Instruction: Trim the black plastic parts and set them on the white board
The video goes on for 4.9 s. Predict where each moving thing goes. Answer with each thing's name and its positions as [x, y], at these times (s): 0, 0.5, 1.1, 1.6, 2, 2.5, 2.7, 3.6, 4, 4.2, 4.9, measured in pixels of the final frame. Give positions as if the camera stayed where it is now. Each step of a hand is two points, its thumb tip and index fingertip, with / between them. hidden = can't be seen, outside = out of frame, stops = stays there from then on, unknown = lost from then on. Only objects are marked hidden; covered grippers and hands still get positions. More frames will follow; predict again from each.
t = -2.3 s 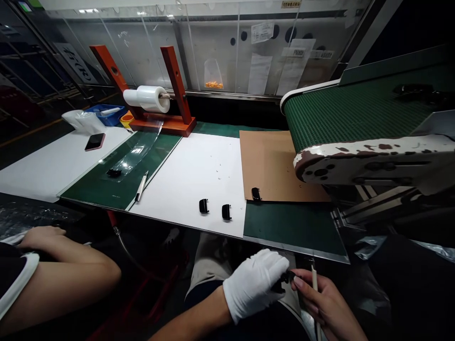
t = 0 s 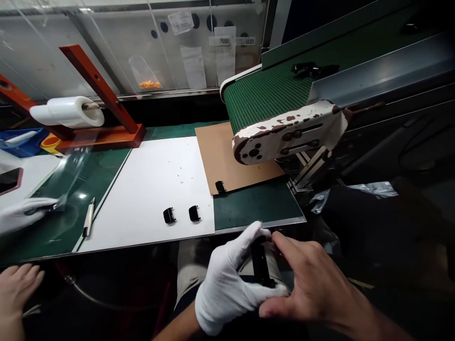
black plastic part: [260, 263] [255, 266] [253, 263] [251, 257] [251, 256] [252, 265] [250, 262] [180, 223] stops
black plastic part: [169, 216] [169, 216] [169, 216] [169, 216] [169, 216] [169, 216] [169, 216] [168, 217] [168, 217] [163, 220] [179, 281]
left hand: [283, 293]/[261, 223] [279, 294]/[256, 224] [271, 285]/[252, 225] [269, 276]/[250, 225] [275, 285]/[252, 223] [277, 307]/[253, 228] [273, 296]/[249, 227] [183, 232]/[179, 207] [174, 221]/[172, 204] [170, 225]/[164, 203] [200, 334]/[162, 235]
right hand: [259, 317]/[266, 254] [255, 309]/[265, 255] [255, 300]/[262, 254] [253, 296]/[264, 260] [251, 302]/[264, 269] [250, 313]/[269, 279] [257, 305]/[263, 265] unknown

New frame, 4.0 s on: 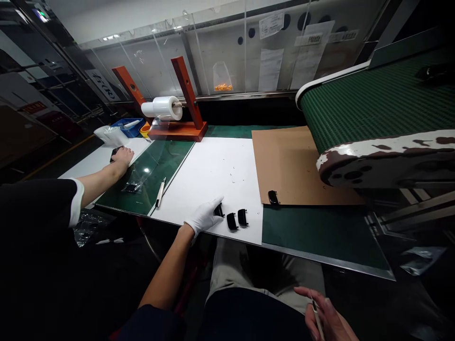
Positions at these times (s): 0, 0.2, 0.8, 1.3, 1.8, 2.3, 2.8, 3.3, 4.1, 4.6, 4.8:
white-handled trimming knife: hidden hidden hidden hidden hidden hidden hidden [317, 317] [312, 300] [342, 297] [355, 284]
black plastic part: [219, 210] [216, 212] [268, 307] [284, 339] [284, 328] [283, 322] [286, 316] [238, 245] [212, 219] stops
black plastic part: [273, 197] [273, 197] [273, 197] [273, 197] [273, 197] [273, 197] [273, 197] [273, 197] [273, 197] [276, 198] [292, 234]
left hand: [224, 215]/[225, 199] [221, 219]/[220, 197] outside/[254, 241] outside/[269, 251] outside/[273, 253] outside/[275, 258] outside/[278, 261] [242, 255]/[238, 215] [269, 213]/[265, 183] [287, 209]/[283, 183] [309, 258]/[292, 203]

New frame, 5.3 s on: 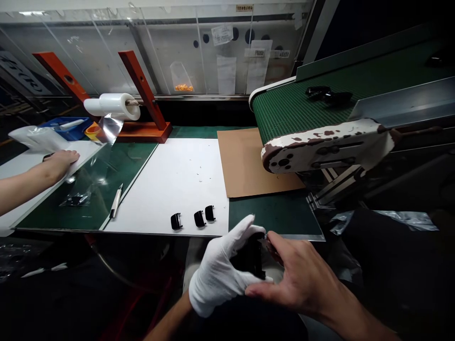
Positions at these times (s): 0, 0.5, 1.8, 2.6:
black plastic part: [255, 256] [251, 256] [248, 256] [245, 258]
left hand: [275, 291]/[251, 217] [266, 283]/[249, 217] [261, 279]/[243, 223] [262, 288]/[241, 224]
right hand: [243, 293]/[269, 261] [244, 284]/[265, 257] [244, 286]/[255, 255] [238, 293]/[255, 259]

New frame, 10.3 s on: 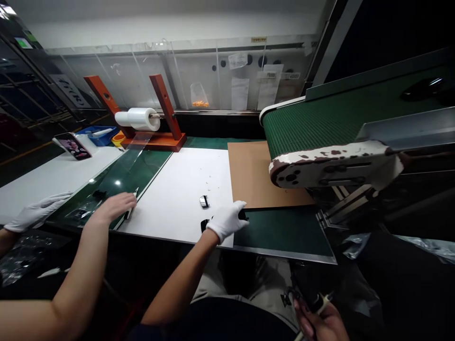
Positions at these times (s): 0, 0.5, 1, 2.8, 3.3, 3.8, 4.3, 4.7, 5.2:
white-handled trimming knife: [318, 312] [307, 291] [297, 273] hidden hidden hidden [318, 284] hidden hidden
black plastic part: [242, 214] [244, 199] stops
black plastic part: [307, 290] [287, 282] [268, 275] [270, 277] [260, 279] [278, 272] [302, 288] [299, 288] [295, 284]
black plastic sprue: [289, 298] [287, 288] [285, 278] hidden hidden hidden hidden hidden hidden
left hand: [250, 220]/[249, 209] [252, 229]/[245, 205] [281, 307]/[278, 247] [275, 296]/[273, 251] [283, 315]/[269, 257] [296, 307]/[281, 240] [321, 327]/[303, 248] [317, 326]/[303, 247] [314, 326]/[294, 244]

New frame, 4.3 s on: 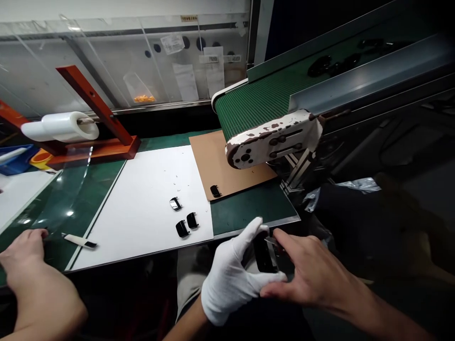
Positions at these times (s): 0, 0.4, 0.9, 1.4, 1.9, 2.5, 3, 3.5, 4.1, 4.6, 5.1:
white-handled trimming knife: [279, 244] hidden hidden hidden hidden hidden [273, 247] hidden hidden [286, 258] [278, 270]
black plastic part: [265, 254] [263, 254] [260, 253] [262, 251] [261, 249] [258, 247] [258, 254] [256, 255] [254, 249] [243, 245] [228, 239]
left hand: [284, 279]/[261, 219] [281, 279]/[260, 219] [280, 280]/[254, 218] [278, 273]/[256, 221] [276, 270]/[256, 221] [278, 274]/[252, 216] [276, 283]/[252, 220] [273, 280]/[253, 219] [271, 272]/[251, 218] [261, 259]/[243, 214] [232, 242]/[222, 211]
right hand: [257, 290]/[272, 255] [260, 294]/[263, 251] [258, 289]/[262, 244] [262, 284]/[264, 250] [264, 281]/[264, 247] [273, 282]/[285, 264] [261, 295]/[267, 255] [259, 291]/[261, 249] [261, 279]/[270, 265] [264, 255]/[258, 256] [261, 257]/[253, 247]

